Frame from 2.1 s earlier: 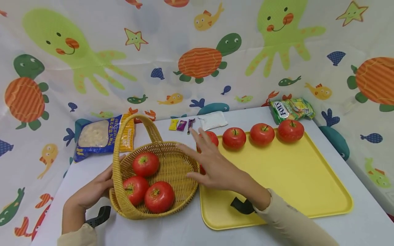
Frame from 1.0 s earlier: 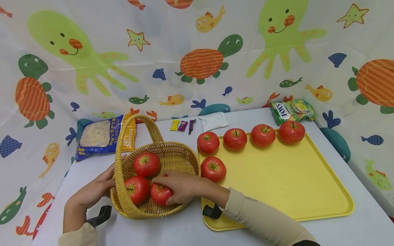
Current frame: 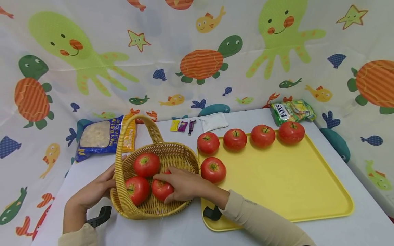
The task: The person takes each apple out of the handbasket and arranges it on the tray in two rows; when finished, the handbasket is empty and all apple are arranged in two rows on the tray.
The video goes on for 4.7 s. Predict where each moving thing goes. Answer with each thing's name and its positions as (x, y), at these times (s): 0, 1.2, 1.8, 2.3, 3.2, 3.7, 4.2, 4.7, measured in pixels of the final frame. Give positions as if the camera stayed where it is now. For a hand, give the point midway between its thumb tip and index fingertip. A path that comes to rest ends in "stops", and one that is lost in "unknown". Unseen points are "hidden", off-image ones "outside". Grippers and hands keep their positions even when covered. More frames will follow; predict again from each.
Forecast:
red apple: (164, 188) (190, 157) (239, 144) (244, 162) (242, 166) stops
right hand: (154, 191) (181, 157) (230, 144) (235, 161) (235, 166) unknown

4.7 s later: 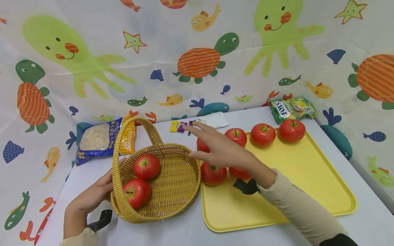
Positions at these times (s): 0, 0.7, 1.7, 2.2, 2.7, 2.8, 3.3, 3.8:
red apple: (147, 167) (143, 170) (155, 174) (168, 181) (166, 180) (166, 180) (166, 181) (176, 169)
right hand: (184, 142) (130, 168) (146, 177) (159, 184) (157, 183) (157, 183) (156, 183) (165, 170)

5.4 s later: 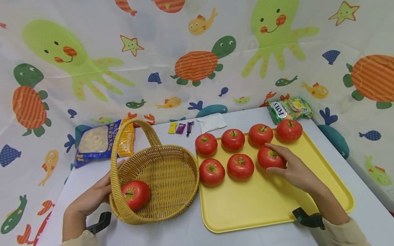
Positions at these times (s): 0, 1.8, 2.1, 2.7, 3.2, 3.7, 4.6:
red apple: (135, 195) (135, 195) (135, 195) (135, 195) (134, 196) (135, 199) (162, 186)
right hand: (263, 156) (264, 159) (272, 144) (171, 154) (121, 194) (124, 202) (152, 190)

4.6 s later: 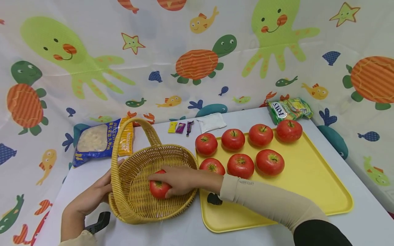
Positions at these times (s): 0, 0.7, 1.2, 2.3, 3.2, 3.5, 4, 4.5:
red apple: (162, 186) (163, 188) (163, 183) (188, 154) (302, 144) (305, 151) (303, 154) (303, 155)
right hand: (152, 190) (152, 191) (153, 185) (178, 153) (295, 137) (298, 144) (298, 147) (298, 150)

